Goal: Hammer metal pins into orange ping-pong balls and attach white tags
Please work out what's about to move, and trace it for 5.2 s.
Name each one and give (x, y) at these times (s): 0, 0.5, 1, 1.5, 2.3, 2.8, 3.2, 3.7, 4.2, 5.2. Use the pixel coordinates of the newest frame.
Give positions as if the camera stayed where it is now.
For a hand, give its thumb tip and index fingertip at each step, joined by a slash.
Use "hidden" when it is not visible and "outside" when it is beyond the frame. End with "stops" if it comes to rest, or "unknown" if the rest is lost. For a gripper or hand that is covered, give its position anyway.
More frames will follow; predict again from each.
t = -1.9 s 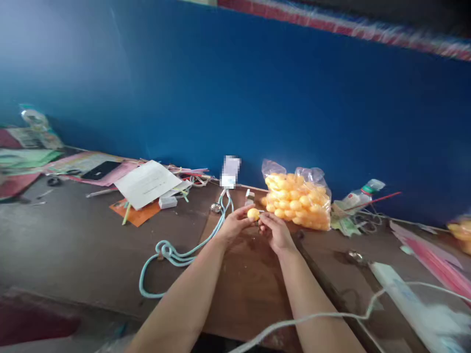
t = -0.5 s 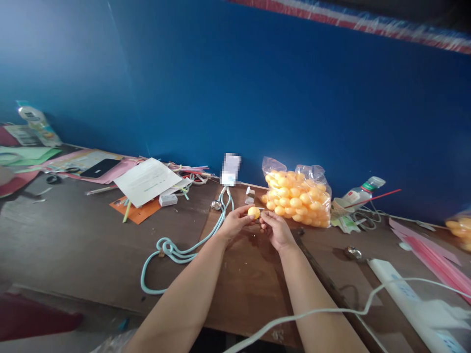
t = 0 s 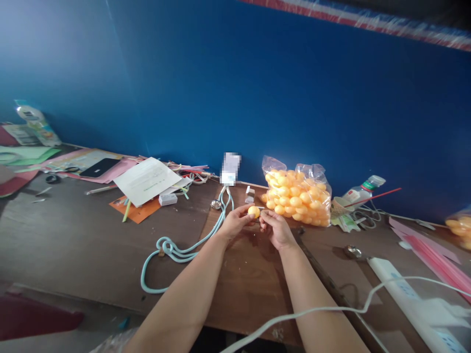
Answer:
left hand: (258, 214)/(257, 204) (258, 215)/(256, 204) (258, 215)/(257, 205) (258, 215)/(257, 206) (258, 214)/(257, 207) (257, 215)/(258, 208) (258, 216)/(257, 208) (256, 214)/(256, 205) (257, 216)/(257, 207) (249, 208)/(249, 201)
right hand: (261, 213)/(263, 220) (261, 214)/(262, 219) (260, 214)/(263, 219) (261, 214)/(262, 219) (261, 213)/(261, 216) (260, 213)/(262, 217) (259, 214)/(259, 213) (261, 211)/(260, 212) (257, 212)/(257, 213) (254, 233)/(255, 234)

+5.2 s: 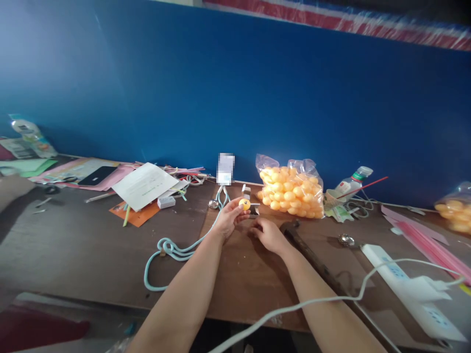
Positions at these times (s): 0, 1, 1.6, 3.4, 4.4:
orange ping-pong ball: (244, 205) (252, 214) (255, 214) (255, 214) (249, 209)
left hand: (244, 204)/(244, 198) (254, 215)/(253, 207) (256, 217)/(255, 207) unknown
right hand: (251, 228)/(252, 229) (262, 217)/(260, 217) (262, 217)/(261, 216) (261, 217)/(260, 218) (291, 215)/(291, 211)

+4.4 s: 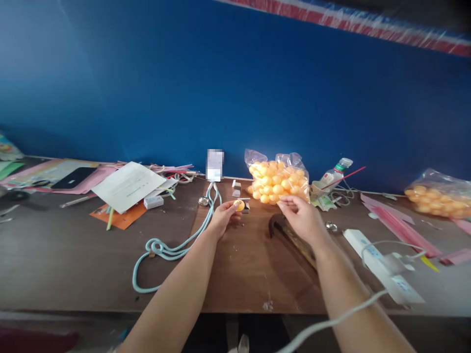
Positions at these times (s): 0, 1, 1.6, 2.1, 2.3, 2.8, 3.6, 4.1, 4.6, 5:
claw hammer with wooden handle: (300, 249) (267, 245) (263, 244) (263, 245) (264, 244) (297, 247) (300, 249) stops
left hand: (239, 203)/(240, 204) (238, 202)/(239, 200) (235, 200)/(237, 200) (237, 202)/(239, 201) (236, 201)/(238, 201) (231, 198)/(231, 199) (231, 198)/(232, 199) (234, 200)/(235, 199) (240, 205)/(241, 199) (242, 206)/(242, 199)
right hand: (279, 207)/(278, 204) (262, 234)/(257, 233) (260, 236)/(254, 233) (261, 234)/(254, 232) (260, 233)/(253, 232) (294, 245)/(296, 242) (244, 225)/(244, 221) (243, 207)/(243, 209) (247, 207)/(247, 206) (246, 208)/(246, 207)

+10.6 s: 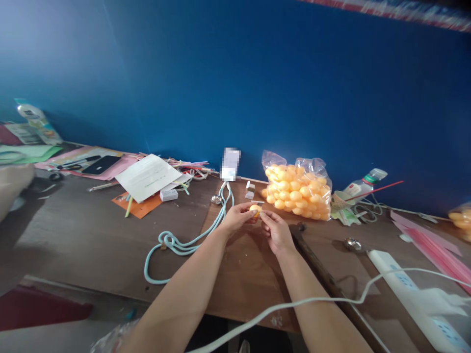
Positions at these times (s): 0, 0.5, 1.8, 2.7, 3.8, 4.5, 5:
orange ping-pong ball: (255, 210) (256, 210) (256, 211) (257, 211) (253, 211) (249, 207) (245, 204)
left hand: (259, 211)/(260, 204) (260, 211)/(260, 205) (260, 213)/(261, 206) (259, 211)/(260, 205) (257, 209)/(255, 206) (250, 202)/(250, 201) (246, 199)/(247, 198)
right hand: (261, 213)/(261, 213) (261, 213)/(262, 214) (261, 213)/(265, 217) (261, 211)/(264, 217) (273, 208)/(267, 214) (269, 209)/(267, 215) (256, 208)/(255, 209)

